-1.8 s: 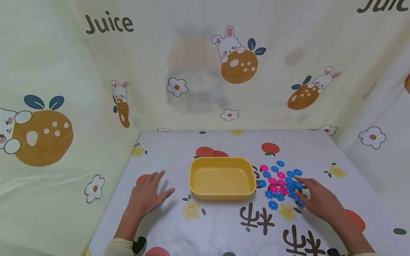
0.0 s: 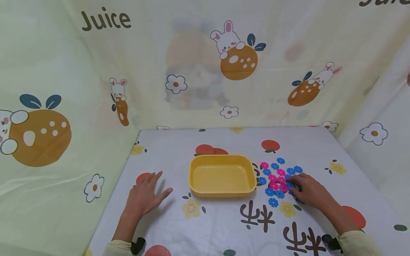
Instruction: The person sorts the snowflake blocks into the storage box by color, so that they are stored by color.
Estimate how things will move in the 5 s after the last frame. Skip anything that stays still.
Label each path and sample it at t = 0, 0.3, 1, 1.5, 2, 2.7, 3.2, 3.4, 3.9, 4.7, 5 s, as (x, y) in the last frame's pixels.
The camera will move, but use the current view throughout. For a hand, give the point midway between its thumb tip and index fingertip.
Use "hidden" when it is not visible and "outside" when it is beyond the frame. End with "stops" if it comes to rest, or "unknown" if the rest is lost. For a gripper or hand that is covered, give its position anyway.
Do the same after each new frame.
blue snowflake block: (290, 185) (290, 184) (291, 172) (273, 168) (248, 167) (218, 168) (205, 171) (203, 171) (202, 177) (202, 186) (201, 187)
right hand: (291, 185) (292, 184) (296, 174) (275, 169) (251, 167) (222, 169) (210, 172) (208, 172) (207, 178) (205, 185) (205, 186)

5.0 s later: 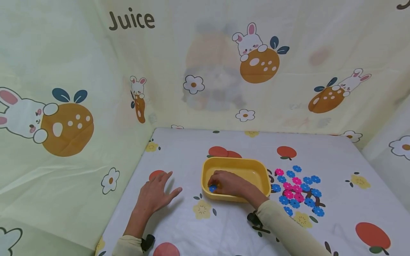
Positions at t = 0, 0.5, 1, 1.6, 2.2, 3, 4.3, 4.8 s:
right hand: (217, 188) (217, 187) (218, 175) (221, 171) (251, 164) (295, 167) (279, 186) (278, 187)

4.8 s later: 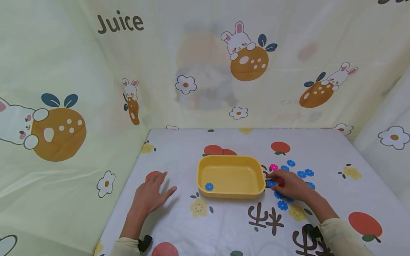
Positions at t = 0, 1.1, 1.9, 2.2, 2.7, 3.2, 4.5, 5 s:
blue snowflake block: (271, 183) (284, 165) (278, 164) (266, 165) (244, 166) (227, 169) (217, 184) (218, 186)
right hand: (273, 182) (285, 166) (281, 165) (269, 165) (248, 166) (232, 169) (221, 184) (221, 185)

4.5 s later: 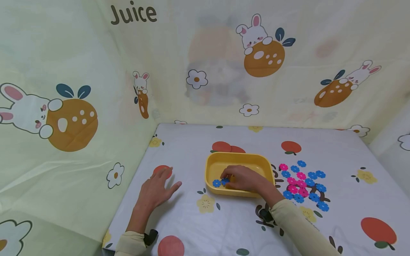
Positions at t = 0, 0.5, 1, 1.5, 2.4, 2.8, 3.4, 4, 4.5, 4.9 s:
right hand: (229, 182) (229, 183) (229, 183) (228, 178) (233, 173) (240, 171) (257, 168) (263, 167) (268, 167) (274, 165)

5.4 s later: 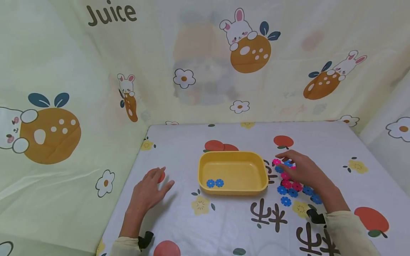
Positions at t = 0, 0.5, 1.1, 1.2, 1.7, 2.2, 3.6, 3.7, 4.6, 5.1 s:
blue snowflake block: (279, 169) (279, 169) (279, 169) (279, 169) (279, 169) (280, 168) (284, 162) (285, 159) (283, 155) (265, 158)
right hand: (281, 162) (281, 164) (280, 168) (280, 168) (280, 169) (280, 169) (283, 163) (284, 161) (284, 156) (268, 159)

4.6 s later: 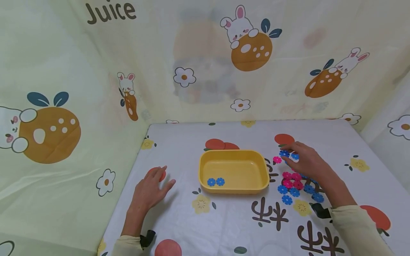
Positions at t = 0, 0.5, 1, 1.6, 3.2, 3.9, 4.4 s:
blue snowflake block: (284, 154) (267, 157) (248, 162) (236, 167) (229, 182) stops
right hand: (285, 155) (269, 158) (251, 163) (240, 168) (232, 182) (232, 181) (232, 177)

